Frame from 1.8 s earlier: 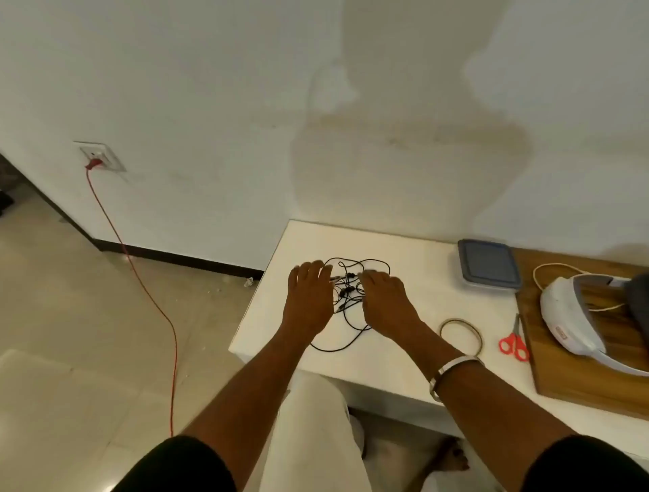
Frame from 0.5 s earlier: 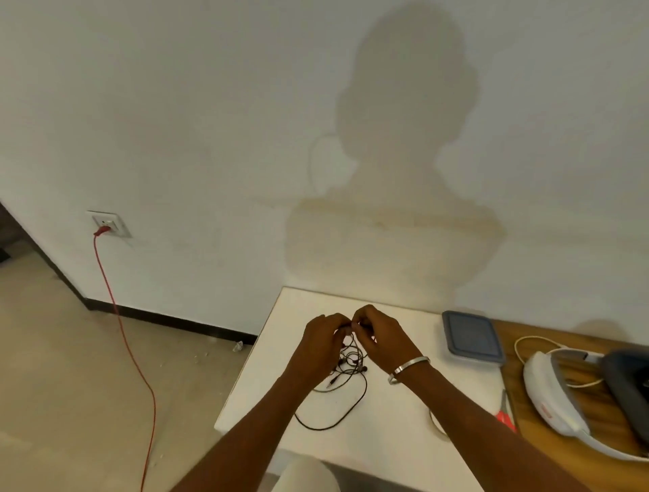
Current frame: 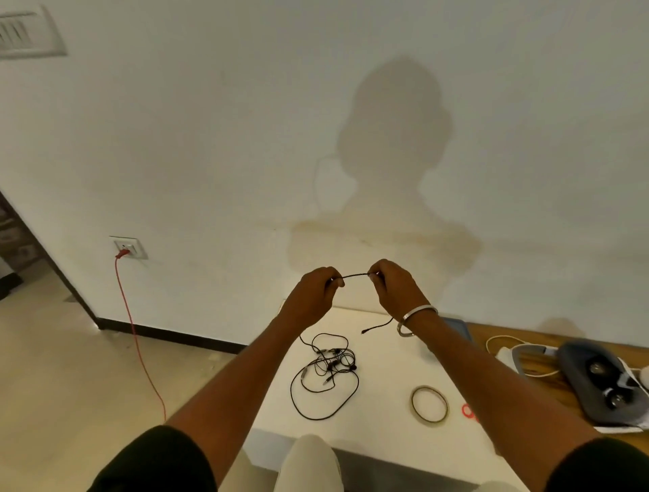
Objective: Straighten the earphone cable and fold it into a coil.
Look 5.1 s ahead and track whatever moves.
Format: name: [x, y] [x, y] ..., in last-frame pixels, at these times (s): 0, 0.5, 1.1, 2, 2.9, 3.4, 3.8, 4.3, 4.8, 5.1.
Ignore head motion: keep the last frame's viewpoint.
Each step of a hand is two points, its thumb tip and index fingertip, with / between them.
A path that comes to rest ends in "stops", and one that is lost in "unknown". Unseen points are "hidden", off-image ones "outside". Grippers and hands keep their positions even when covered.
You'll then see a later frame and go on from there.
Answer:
black wired earphones: [350, 276] [346, 309] [357, 309] [361, 327] [365, 341] [360, 334] [360, 336] [356, 332] [361, 334] [351, 345]
left hand: [336, 280]/[340, 284] [340, 312]/[341, 289] [344, 310]/[348, 318] [350, 329]/[348, 340] [340, 344]/[337, 354] [340, 339]/[335, 352] [344, 333]/[341, 345] [339, 334]/[334, 345] [332, 338]/[327, 347] [348, 335]/[344, 344]
right hand: [373, 275]/[371, 277] [367, 301]/[365, 309] [378, 309]/[376, 316] [391, 326]/[383, 322] [410, 354]/[404, 340] [398, 334]/[382, 325] [374, 349]/[375, 318] [390, 333]/[376, 325] [413, 345]/[408, 330] [353, 345]/[348, 331]

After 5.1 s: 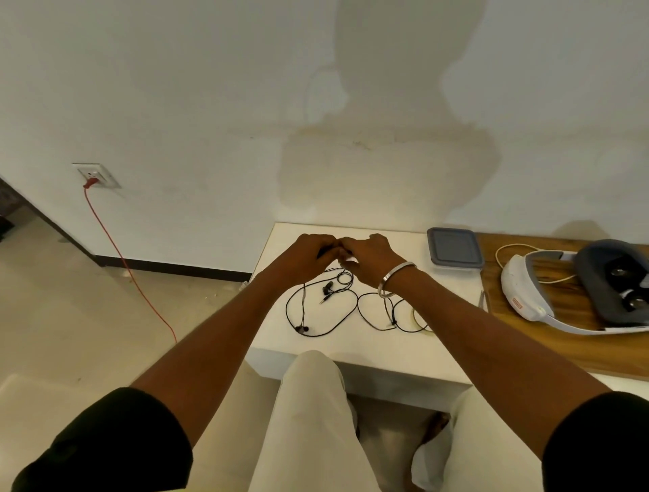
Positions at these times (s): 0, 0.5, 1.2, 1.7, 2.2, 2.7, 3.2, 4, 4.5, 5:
black wired earphones: [345, 261] [359, 254] [351, 280] [359, 258] [333, 290] [342, 291] [342, 272] [346, 289] [346, 291] [341, 296]
left hand: [340, 249]/[336, 260] [334, 261]/[330, 274] [344, 258]/[340, 274] [332, 270]/[327, 286] [331, 258]/[338, 268] [330, 258]/[331, 269] [345, 288]/[355, 292] [347, 291]/[348, 301] [335, 288]/[338, 286] [323, 277]/[330, 282]
right hand: [347, 260]/[341, 246] [397, 252]/[383, 247] [345, 280]/[344, 255] [384, 257]/[376, 256] [337, 268]/[341, 268] [340, 267]/[333, 278] [337, 245]/[327, 249] [345, 269]/[338, 277] [345, 292]/[350, 299] [329, 276]/[323, 289]

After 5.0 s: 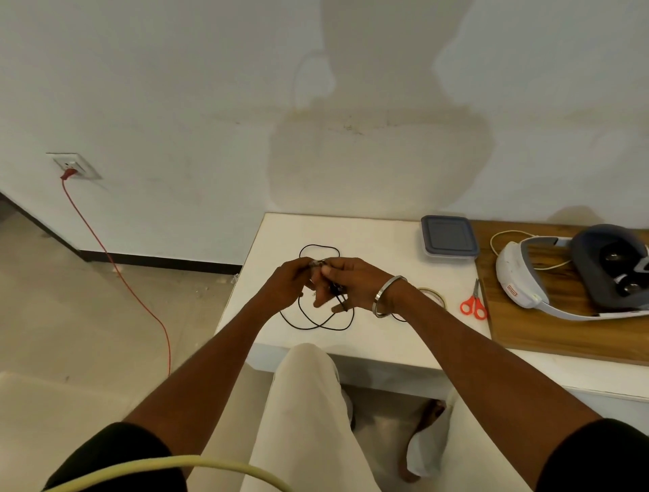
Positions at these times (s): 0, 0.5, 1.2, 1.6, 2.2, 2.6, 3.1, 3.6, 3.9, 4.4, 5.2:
black wired earphones: [334, 288] [331, 264] [341, 274] [337, 287] [334, 260] [343, 258] [340, 277] [338, 287] [331, 265] [338, 236] [341, 272]
left hand: [315, 268]/[322, 273] [325, 289]/[336, 297] [325, 289]/[333, 293] [320, 276]/[326, 275] [329, 282]/[339, 289] [339, 291]/[346, 303] [330, 284]/[332, 285] [318, 264]/[326, 267] [312, 267]/[320, 275] [339, 284]/[341, 294] [322, 279]/[326, 280]
right hand: [321, 268]/[314, 281] [329, 238]/[316, 244] [337, 268]/[337, 272] [334, 291]/[340, 302] [333, 234]/[322, 244] [334, 237]/[327, 248] [335, 283]/[345, 290] [327, 265]/[329, 286] [325, 239]/[323, 257] [339, 213]/[324, 210] [334, 282]/[346, 284]

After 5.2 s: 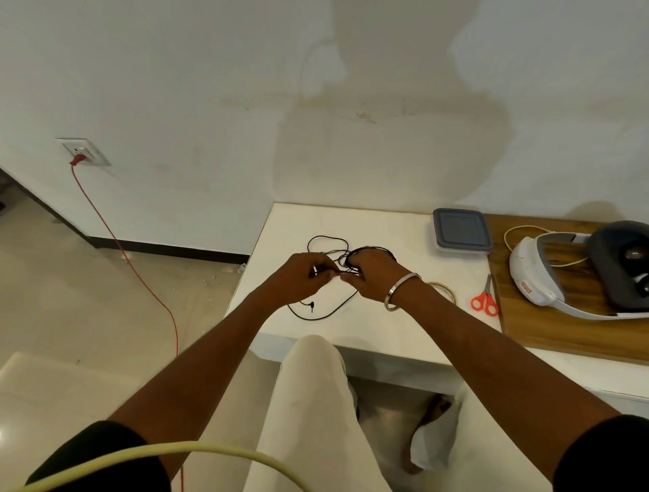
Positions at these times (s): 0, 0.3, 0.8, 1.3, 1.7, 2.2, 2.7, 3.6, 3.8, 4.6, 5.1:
black wired earphones: [351, 264] [350, 271] [341, 283] [338, 250] [356, 242] [345, 260] [338, 269] [328, 284] [323, 287] [332, 280] [338, 278]
left hand: [331, 271]/[336, 272] [327, 265]/[333, 266] [316, 253]/[322, 255] [336, 278]/[337, 291] [337, 286]/[351, 287] [331, 275]/[333, 277] [322, 272]/[329, 267] [314, 281]/[320, 286] [314, 282]/[321, 287] [318, 264]/[324, 271] [320, 263]/[325, 266]
right hand: [344, 274]/[355, 276] [349, 277]/[352, 286] [328, 272]/[326, 287] [333, 236]/[315, 232] [356, 231]/[340, 228] [345, 280]/[335, 276] [337, 288]/[327, 279] [327, 301]/[319, 287] [320, 290]/[318, 285] [338, 275]/[330, 268] [344, 269]/[343, 265]

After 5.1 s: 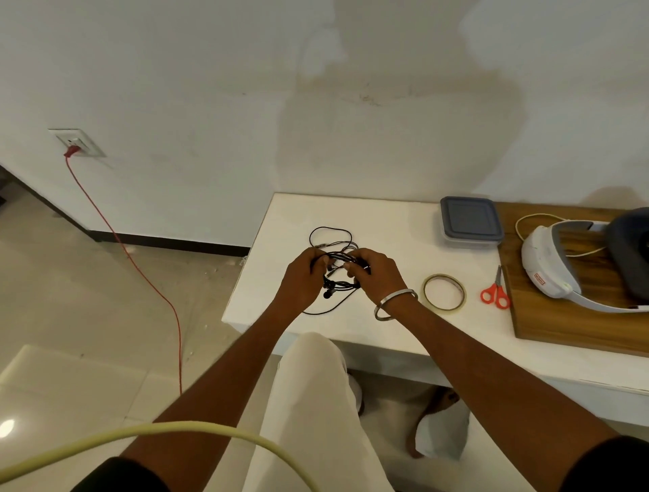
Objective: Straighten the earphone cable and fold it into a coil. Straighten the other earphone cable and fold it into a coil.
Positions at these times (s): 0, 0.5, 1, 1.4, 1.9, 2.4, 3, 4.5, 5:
black wired earphones: [341, 272] [386, 250] [398, 243] [396, 245] [396, 241] stops
left hand: [322, 256]/[328, 259] [368, 244]/[377, 244] [386, 241]/[395, 240] [386, 242]/[396, 239] [388, 237]/[394, 230] [360, 225]/[367, 215] [314, 252]/[318, 244] [329, 244]/[336, 247] [329, 227]/[339, 229]
right hand: [347, 262]/[346, 258] [398, 244]/[394, 242] [408, 236]/[406, 230] [403, 238]/[402, 227] [405, 233]/[402, 223] [409, 227]/[405, 219] [361, 244]/[355, 239] [344, 241]/[335, 240] [346, 245]/[338, 258]

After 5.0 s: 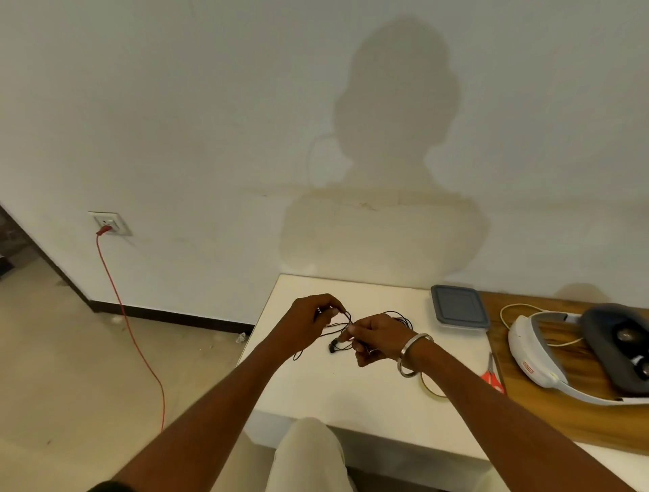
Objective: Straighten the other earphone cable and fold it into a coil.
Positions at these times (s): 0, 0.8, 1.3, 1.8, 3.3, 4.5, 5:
black wired earphones: [336, 331] [320, 318] [341, 335] [353, 310] [344, 328] [350, 356] [359, 319]
left hand: [334, 310]/[343, 313] [292, 297]/[295, 305] [339, 309]/[339, 315] [312, 308]/[311, 315] [345, 313]/[343, 319] [341, 319]/[338, 328] [316, 324]/[317, 333]
right hand: [349, 328]/[342, 339] [448, 316]/[439, 332] [350, 326]/[348, 316] [416, 314]/[409, 316] [352, 330]/[345, 308] [348, 331]/[343, 321] [402, 322]/[386, 309]

